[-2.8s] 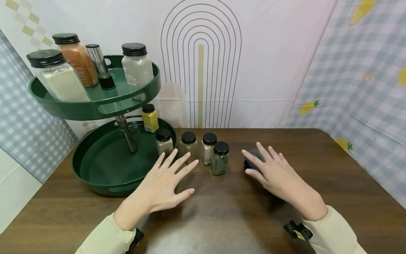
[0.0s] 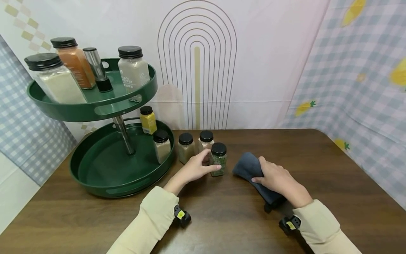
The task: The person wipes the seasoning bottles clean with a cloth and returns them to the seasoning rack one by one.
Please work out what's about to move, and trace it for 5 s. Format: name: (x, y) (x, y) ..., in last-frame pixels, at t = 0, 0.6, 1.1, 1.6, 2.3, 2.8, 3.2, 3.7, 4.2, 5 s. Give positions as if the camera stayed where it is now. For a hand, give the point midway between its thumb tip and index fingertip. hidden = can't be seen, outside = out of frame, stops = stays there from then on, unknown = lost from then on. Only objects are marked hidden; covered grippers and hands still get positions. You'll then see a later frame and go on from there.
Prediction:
green herb jar with black lid: (218, 160) (210, 164) (195, 180) (205, 190) (201, 195) (202, 192) (200, 180) (202, 194) stops
dark blue-gray cloth: (254, 174) (245, 176) (235, 162) (221, 166) (217, 173) (220, 174) (233, 165) (216, 175) (221, 175) (216, 172)
left hand: (217, 157) (211, 159) (199, 172) (212, 184) (213, 184) (211, 184) (204, 173) (212, 184) stops
right hand: (256, 170) (250, 170) (238, 155) (229, 162) (225, 178) (230, 177) (240, 168) (226, 175) (230, 178) (227, 169)

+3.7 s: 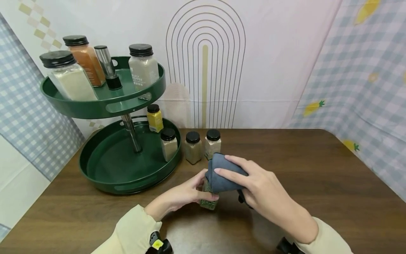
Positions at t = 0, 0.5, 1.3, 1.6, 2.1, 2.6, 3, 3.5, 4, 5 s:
green herb jar with black lid: (209, 193) (210, 190) (210, 192) (222, 196) (219, 193) (216, 193) (216, 193) (221, 193) (218, 192) (209, 183)
dark blue-gray cloth: (225, 174) (229, 174) (224, 171) (228, 174) (241, 173) (225, 173) (228, 170) (236, 169) (251, 163) (230, 167)
left hand: (219, 183) (218, 184) (218, 185) (226, 194) (224, 195) (223, 188) (222, 187) (224, 194) (224, 194) (218, 180)
right hand: (234, 174) (238, 177) (235, 169) (237, 172) (246, 174) (235, 171) (237, 169) (245, 168) (257, 162) (240, 166)

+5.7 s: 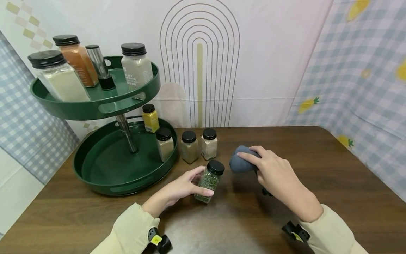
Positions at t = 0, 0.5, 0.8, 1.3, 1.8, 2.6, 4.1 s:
dark blue-gray cloth: (243, 161) (224, 165) (229, 163) (235, 161) (235, 156) (224, 160) (219, 168)
right hand: (250, 160) (231, 165) (238, 163) (244, 161) (242, 157) (233, 163) (228, 169)

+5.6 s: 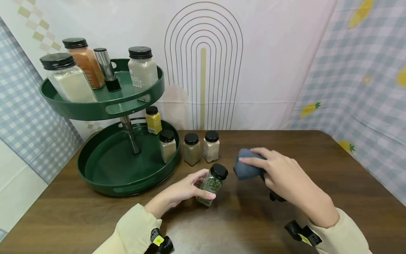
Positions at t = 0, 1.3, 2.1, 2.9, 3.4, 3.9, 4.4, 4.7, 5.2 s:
green herb jar with black lid: (211, 185) (211, 186) (211, 185) (210, 185) (205, 177) (213, 185) (211, 183) (211, 185) (209, 181)
dark blue-gray cloth: (247, 165) (228, 168) (245, 160) (232, 166) (241, 158) (223, 166) (220, 171) (220, 173) (226, 182)
left hand: (217, 184) (217, 183) (216, 184) (216, 181) (211, 173) (218, 177) (212, 176) (213, 179) (212, 180)
right hand: (253, 165) (237, 166) (251, 159) (239, 165) (247, 158) (229, 166) (226, 171) (225, 173) (235, 183)

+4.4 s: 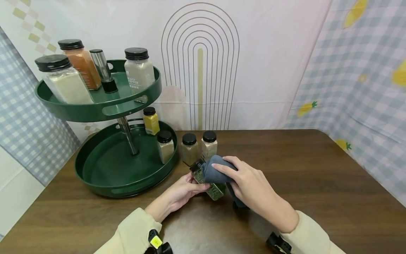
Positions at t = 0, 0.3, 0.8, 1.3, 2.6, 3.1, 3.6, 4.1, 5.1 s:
dark blue-gray cloth: (218, 171) (218, 173) (224, 182) (239, 193) (230, 190) (233, 169) (228, 181) (246, 188) (231, 182)
right hand: (224, 170) (223, 173) (233, 183) (245, 186) (237, 187) (239, 168) (234, 178) (250, 182) (237, 178)

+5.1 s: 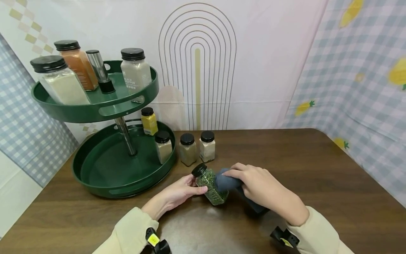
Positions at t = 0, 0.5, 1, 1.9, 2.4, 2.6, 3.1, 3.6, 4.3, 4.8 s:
green herb jar with black lid: (210, 184) (211, 185) (210, 189) (210, 183) (211, 186) (212, 194) (209, 183) (212, 185) (211, 189) (210, 183)
dark blue-gray cloth: (229, 182) (241, 193) (218, 178) (240, 201) (222, 171) (216, 178) (228, 195) (239, 201) (220, 179) (234, 196)
right hand: (235, 177) (247, 184) (226, 175) (244, 196) (230, 171) (224, 177) (235, 190) (244, 194) (228, 177) (241, 192)

